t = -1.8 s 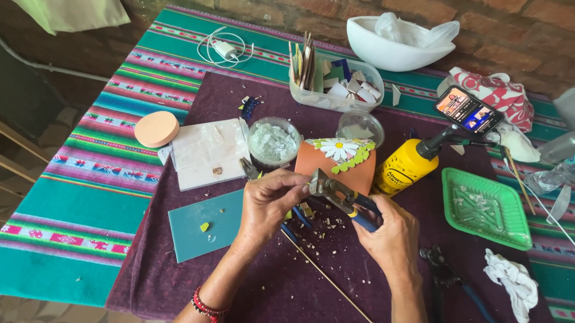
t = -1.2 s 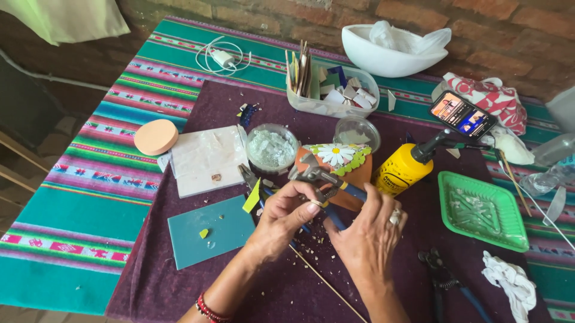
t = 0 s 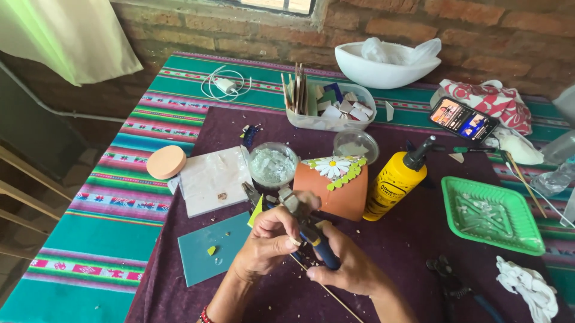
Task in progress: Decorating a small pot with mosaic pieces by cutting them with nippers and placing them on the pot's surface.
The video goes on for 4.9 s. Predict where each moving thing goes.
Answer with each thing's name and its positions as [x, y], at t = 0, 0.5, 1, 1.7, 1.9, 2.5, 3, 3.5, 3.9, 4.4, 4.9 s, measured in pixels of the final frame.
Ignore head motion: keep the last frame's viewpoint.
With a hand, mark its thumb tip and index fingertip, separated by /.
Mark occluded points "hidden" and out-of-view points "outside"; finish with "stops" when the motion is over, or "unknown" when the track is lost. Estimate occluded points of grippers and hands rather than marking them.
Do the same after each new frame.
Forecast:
blue-and-yellow-handled tile nippers: [307, 228] [332, 208] [330, 213] [330, 217] [330, 217] [330, 217] [332, 218] stops
small lime-green mosaic piece: [296, 241] [290, 192] [294, 197] [293, 199] stops
left hand: [296, 243]/[294, 237] [289, 197]/[287, 189] [290, 200]/[291, 196] [292, 203]/[289, 199] stops
right hand: [308, 273]/[302, 241] [354, 218]/[366, 207] [345, 227]/[360, 208] [344, 240]/[355, 193] [344, 237]/[354, 197] [346, 238]/[349, 199] [346, 233]/[346, 206] stops

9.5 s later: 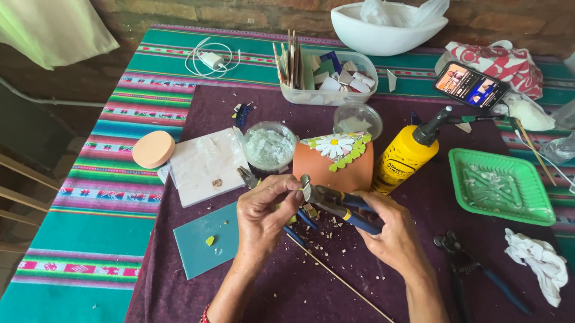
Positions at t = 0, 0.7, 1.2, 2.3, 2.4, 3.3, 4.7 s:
right hand: [354, 220]/[352, 196] [357, 223]/[350, 197] [360, 225]/[355, 200] [357, 223]/[354, 207] [358, 222]/[353, 212] [354, 219]/[353, 216] [353, 223]/[354, 200]

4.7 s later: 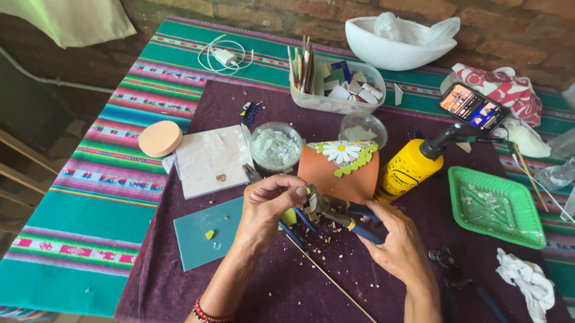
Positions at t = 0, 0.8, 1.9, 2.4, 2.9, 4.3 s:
blue-and-yellow-handled tile nippers: [344, 214] [345, 214] [345, 214] [345, 215] [346, 216] [294, 217]
small lime-green mosaic piece: [307, 190] [311, 190] [312, 191] [311, 192] [310, 192] [253, 217]
left hand: [304, 190]/[304, 187] [308, 193]/[310, 191] [307, 194]/[309, 193] [307, 194]/[309, 191] [306, 194]/[306, 193] [251, 221]/[252, 218]
right hand: [356, 229]/[358, 207] [355, 229]/[356, 208] [353, 232]/[354, 210] [353, 232]/[354, 212] [355, 231]/[357, 218] [306, 241]/[313, 242]

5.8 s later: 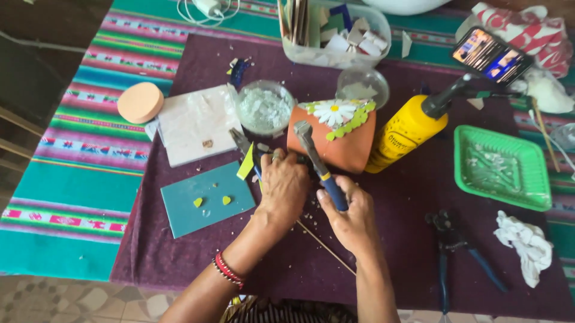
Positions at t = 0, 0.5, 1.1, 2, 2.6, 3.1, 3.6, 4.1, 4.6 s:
blue-and-yellow-handled tile nippers: [321, 169] [337, 179] [323, 189] [328, 184] [311, 163] [297, 173] [299, 184] [325, 168] [313, 174]
small lime-green mosaic piece: hidden [285, 144] [285, 146] [283, 149] [307, 166] [283, 163] [291, 184] [279, 150] [275, 145]
left hand: [306, 176]/[303, 178] [276, 138]/[282, 136] [281, 149]/[285, 138] [280, 149]/[281, 128] [305, 167]/[303, 162] [281, 167]/[280, 162] [287, 184]/[286, 181] [274, 152]/[275, 151] [271, 147]/[270, 136]
right hand: [319, 191]/[324, 183] [335, 194]/[339, 183] [331, 203]/[342, 185] [321, 209]/[334, 202] [306, 194]/[340, 173] [291, 234]/[311, 157] [280, 227]/[296, 151] [321, 177]/[328, 165] [317, 186]/[328, 159]

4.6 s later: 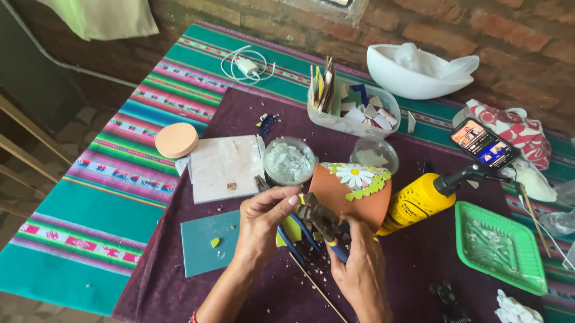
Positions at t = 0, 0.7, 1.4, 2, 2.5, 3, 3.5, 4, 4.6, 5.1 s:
left hand: [297, 199]/[297, 189] [301, 204]/[304, 198] [293, 195]/[297, 187] [297, 197]/[296, 194] [301, 204]/[298, 197] [301, 204]/[300, 199] [303, 207]/[302, 203] [296, 199]/[299, 194] [304, 205]/[302, 196] [303, 205]/[310, 201]
right hand: [329, 241]/[342, 217] [332, 246]/[342, 222] [333, 239]/[347, 245] [336, 243]/[350, 229] [331, 245]/[344, 225] [331, 246]/[343, 228] [336, 251]/[344, 232] [339, 247]/[354, 253] [341, 252]/[349, 245] [340, 258]/[348, 231]

